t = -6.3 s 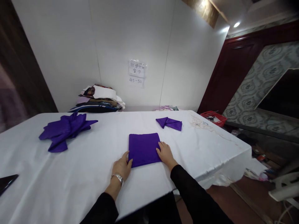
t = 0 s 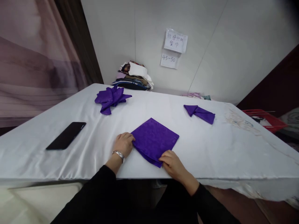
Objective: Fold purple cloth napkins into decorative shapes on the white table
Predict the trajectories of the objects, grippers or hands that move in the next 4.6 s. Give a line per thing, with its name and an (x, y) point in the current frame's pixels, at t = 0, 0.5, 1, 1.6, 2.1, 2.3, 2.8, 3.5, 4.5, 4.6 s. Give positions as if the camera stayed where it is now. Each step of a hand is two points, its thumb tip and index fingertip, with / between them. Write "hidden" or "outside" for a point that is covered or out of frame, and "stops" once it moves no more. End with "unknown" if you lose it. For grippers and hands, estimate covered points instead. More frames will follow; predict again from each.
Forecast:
purple cloth napkin: (154, 140) (146, 131) stops
left hand: (130, 141)/(135, 141) (132, 147)/(134, 143) (141, 132)/(137, 125) (136, 124)/(134, 121) (130, 119)/(131, 116) (130, 119)/(132, 118) (130, 119)/(131, 118) (129, 119)/(131, 117) (134, 126)/(132, 120) (136, 132)/(133, 126)
right hand: (163, 161)/(157, 162) (170, 140)/(163, 139) (138, 131)/(141, 122) (163, 117)/(162, 116) (160, 118)/(159, 117) (160, 117)/(159, 117) (160, 117)/(159, 117) (160, 115)/(160, 113) (155, 121)/(158, 116) (150, 127)/(153, 121)

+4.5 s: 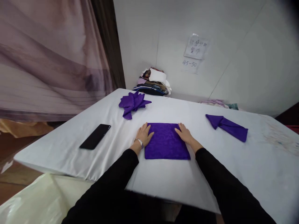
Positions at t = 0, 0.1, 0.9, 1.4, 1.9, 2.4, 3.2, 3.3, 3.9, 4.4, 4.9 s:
left hand: (153, 132)/(151, 126) (154, 140)/(152, 132) (163, 152)/(161, 144) (167, 155)/(163, 142) unknown
right hand: (174, 129)/(177, 124) (170, 136)/(172, 129) (175, 147)/(177, 138) (145, 133)/(147, 126) (146, 125)/(148, 119) (153, 131)/(154, 124) (174, 130)/(178, 124) (170, 134)/(174, 127) (179, 146)/(183, 137) stops

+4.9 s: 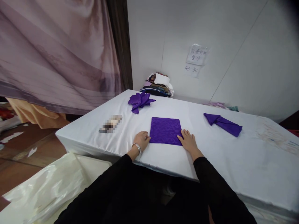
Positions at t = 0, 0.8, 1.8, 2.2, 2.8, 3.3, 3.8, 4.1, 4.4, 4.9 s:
left hand: (150, 137)/(149, 139) (153, 139)/(152, 140) (153, 139)/(151, 140) (153, 140)/(150, 140) (151, 140)/(151, 134) (158, 144)/(154, 134) stops
right hand: (178, 136)/(181, 130) (179, 137)/(181, 131) (176, 141)/(175, 135) (166, 145)/(165, 138) unknown

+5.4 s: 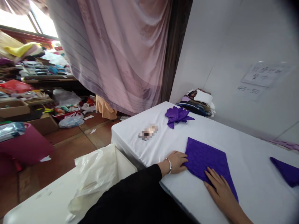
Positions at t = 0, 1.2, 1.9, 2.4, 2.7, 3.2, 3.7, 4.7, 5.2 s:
purple cloth napkin: (208, 164) (206, 171) (205, 174) (207, 175) (206, 172) (207, 166) (208, 169) (203, 162) (200, 158)
left hand: (187, 169)/(189, 162) (193, 183)/(194, 183) (193, 186)/(195, 185) (189, 181)/(193, 180) (183, 171)/(190, 171) (185, 163)/(188, 161) (181, 164)/(186, 164) (178, 159)/(179, 159) (178, 153)/(176, 155)
right hand: (206, 183)/(204, 172) (199, 192)/(195, 184) (204, 203)/(199, 193) (210, 209)/(204, 200) (210, 206)/(203, 197) (219, 176)/(219, 183) (210, 198)/(205, 197) (217, 171)/(216, 175) (204, 148)/(205, 150)

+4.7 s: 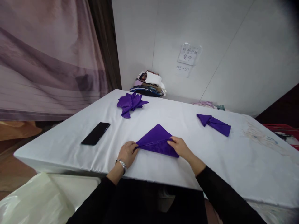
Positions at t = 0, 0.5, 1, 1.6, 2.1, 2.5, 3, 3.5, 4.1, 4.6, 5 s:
purple cloth napkin: (158, 141) (157, 137) (156, 137) (156, 137) (156, 137) (156, 137) (157, 137) (158, 136) (160, 137) (164, 148) (162, 145)
left hand: (138, 148)/(140, 147) (137, 143)/(136, 145) (135, 142)/(136, 144) (134, 143)/(134, 145) (127, 141)/(128, 144) (135, 143)/(135, 144) (135, 144)/(134, 146) (138, 143)/(139, 140) (148, 145)/(156, 141) (164, 164)/(167, 156) (164, 157)/(166, 154)
right hand: (168, 142)/(168, 145) (160, 127)/(160, 129) (159, 127)/(159, 128) (158, 127)/(160, 128) (158, 127)/(161, 128) (159, 127)/(160, 128) (161, 127)/(161, 126) (185, 140)/(183, 139) (183, 148)/(177, 145) (183, 167)/(175, 163) (173, 156)/(170, 149)

